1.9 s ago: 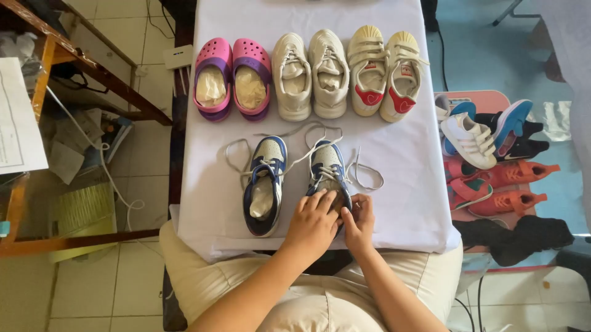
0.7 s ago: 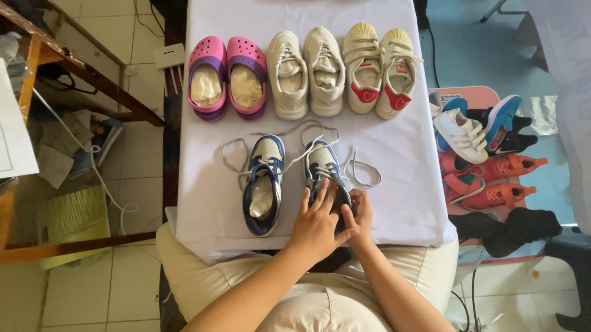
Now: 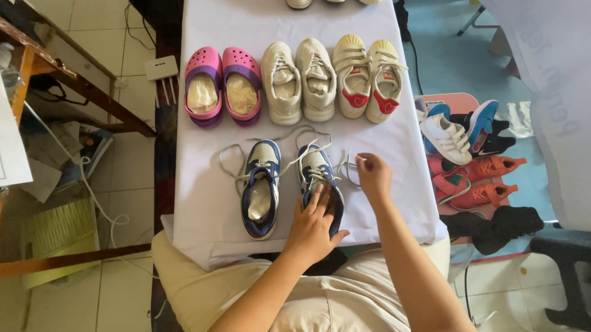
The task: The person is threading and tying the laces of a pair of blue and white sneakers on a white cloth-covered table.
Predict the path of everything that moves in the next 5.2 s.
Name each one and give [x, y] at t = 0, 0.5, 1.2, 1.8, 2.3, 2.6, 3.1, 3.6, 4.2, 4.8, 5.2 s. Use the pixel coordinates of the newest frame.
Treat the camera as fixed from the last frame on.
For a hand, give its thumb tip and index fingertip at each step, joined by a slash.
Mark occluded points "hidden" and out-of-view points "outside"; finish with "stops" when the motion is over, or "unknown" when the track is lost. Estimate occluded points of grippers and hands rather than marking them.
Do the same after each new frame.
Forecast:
white shoelace: [347, 170] [348, 170] [320, 169] [318, 171] [318, 170] [320, 170] [320, 170] [320, 178] [323, 177] [305, 179] [321, 167]
left hand: [350, 232]/[336, 204] [336, 214]/[330, 203] [304, 190]/[305, 187] [303, 189]/[307, 184] [302, 191]/[308, 184] [307, 192]/[311, 187] [299, 193]/[309, 188] [300, 199]/[301, 197] [295, 210]/[297, 216] [191, 204]/[200, 198] [315, 189]/[307, 175]
right hand: [358, 161]/[360, 158] [370, 157]/[371, 155] [320, 181]/[318, 177] [315, 187]/[318, 185] [314, 192]/[317, 188] [312, 188]/[313, 186] [312, 189]/[314, 185] [331, 202]/[344, 201] [340, 207]/[348, 200] [340, 205]/[347, 198] [334, 196]/[345, 193]

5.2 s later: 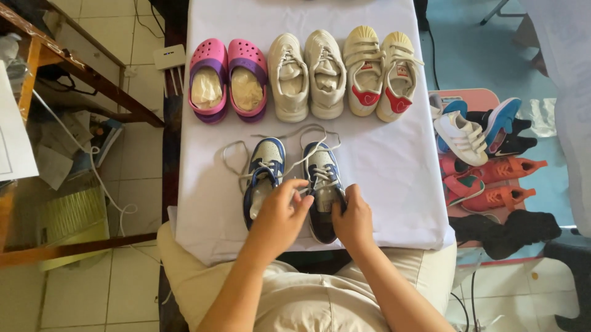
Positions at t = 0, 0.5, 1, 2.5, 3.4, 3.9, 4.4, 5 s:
white shoelace: [319, 177] [317, 181] [313, 182] [325, 170] [302, 180] [314, 188] [302, 190] [309, 187]
left hand: [314, 199]/[306, 184] [302, 193]/[302, 200] [293, 198]/[294, 203] [320, 171]/[311, 174] [229, 155]/[247, 163] [300, 182]/[312, 186] [202, 165]/[209, 171] [254, 176]/[272, 185]
right hand: [335, 203]/[346, 200] [335, 203]/[344, 201] [336, 203]/[346, 200] [335, 205]/[345, 204] [335, 208]/[345, 203] [308, 214]/[306, 210] [337, 205]/[332, 208] [335, 205]/[333, 193]

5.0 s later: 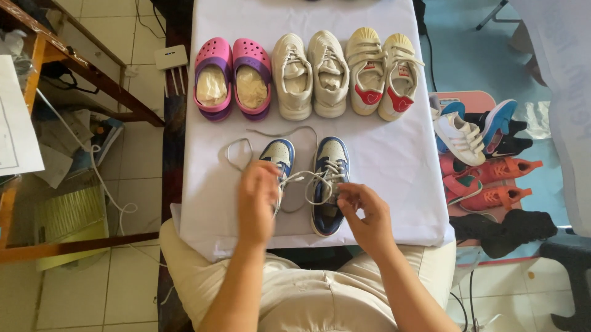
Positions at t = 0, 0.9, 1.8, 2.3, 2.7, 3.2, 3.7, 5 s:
white shoelace: [315, 182] [323, 178] [332, 169] [331, 169] [330, 168] [334, 170] [335, 173] [330, 177]
left hand: [262, 170]/[279, 179] [278, 163]/[281, 164] [337, 187]/[337, 186] [339, 185]/[339, 185] [339, 186]/[338, 185] [338, 183]/[333, 171] [340, 196]/[341, 178] [335, 194]/[308, 167]
right hand: [339, 201]/[338, 189] [348, 194]/[354, 187] [347, 189]/[347, 188] [358, 184]/[352, 184] [353, 186]/[351, 184] [358, 181]/[347, 178] [352, 181]/[348, 181] [347, 185]/[348, 183]

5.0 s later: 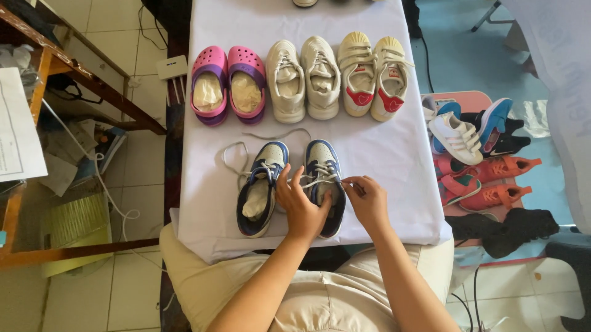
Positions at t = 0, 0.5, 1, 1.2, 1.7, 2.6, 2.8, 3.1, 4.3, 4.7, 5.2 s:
white shoelace: [325, 176] [344, 179] [344, 179] [344, 179] [339, 179] [353, 176] [355, 175] [358, 174] [324, 169] [326, 168] [326, 178]
left hand: [331, 193]/[303, 166] [329, 192]/[303, 165] [327, 191]/[308, 167] [323, 192]/[308, 169] [321, 186]/[309, 182] [320, 184]/[305, 169] [323, 188]/[312, 171] [320, 190]/[309, 188] [311, 187]/[311, 187] [308, 196]/[314, 186] [307, 194]/[308, 192]
right hand: [343, 184]/[343, 181] [386, 186]/[386, 185] [383, 182]/[392, 166] [365, 185]/[365, 169] [344, 182]/[345, 183] [408, 187]/[417, 189] [402, 189]/[411, 192] [406, 172]/[408, 170] [319, 189]/[315, 186] [318, 192]/[322, 176] [331, 194]/[347, 190]

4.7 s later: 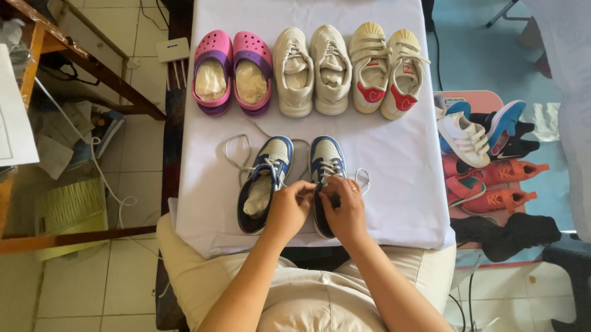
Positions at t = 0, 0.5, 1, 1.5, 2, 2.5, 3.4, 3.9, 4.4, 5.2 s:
white shoelace: [330, 170] [330, 180] [327, 181] [312, 188] [324, 179] [325, 178] [324, 182] [329, 178] [326, 175] [308, 181]
left hand: [310, 199]/[317, 188] [309, 196]/[310, 193] [295, 187]/[299, 187] [240, 173]/[246, 171] [308, 200]/[305, 191] [306, 196]/[306, 194] [294, 210]/[296, 214] [304, 186]/[309, 166] [303, 196]/[306, 198] [261, 170]/[265, 186]
right hand: [320, 194]/[325, 178] [334, 197]/[350, 194] [337, 194]/[349, 200] [336, 194]/[345, 188] [336, 196]/[345, 188] [339, 195]/[347, 187] [342, 200]/[345, 187] [342, 198]/[347, 188] [341, 195]/[345, 182] [341, 197]/[344, 183]

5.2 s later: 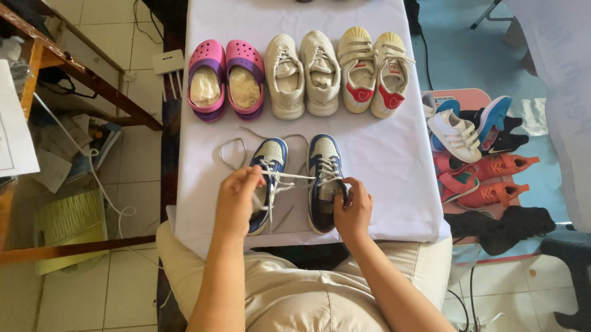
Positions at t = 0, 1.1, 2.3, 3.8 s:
white shoelace: [305, 177] [322, 185] [305, 177] [326, 166]
left hand: [259, 167]/[263, 184] [302, 194]/[305, 200] [273, 165]/[269, 165] [334, 189]/[333, 187]

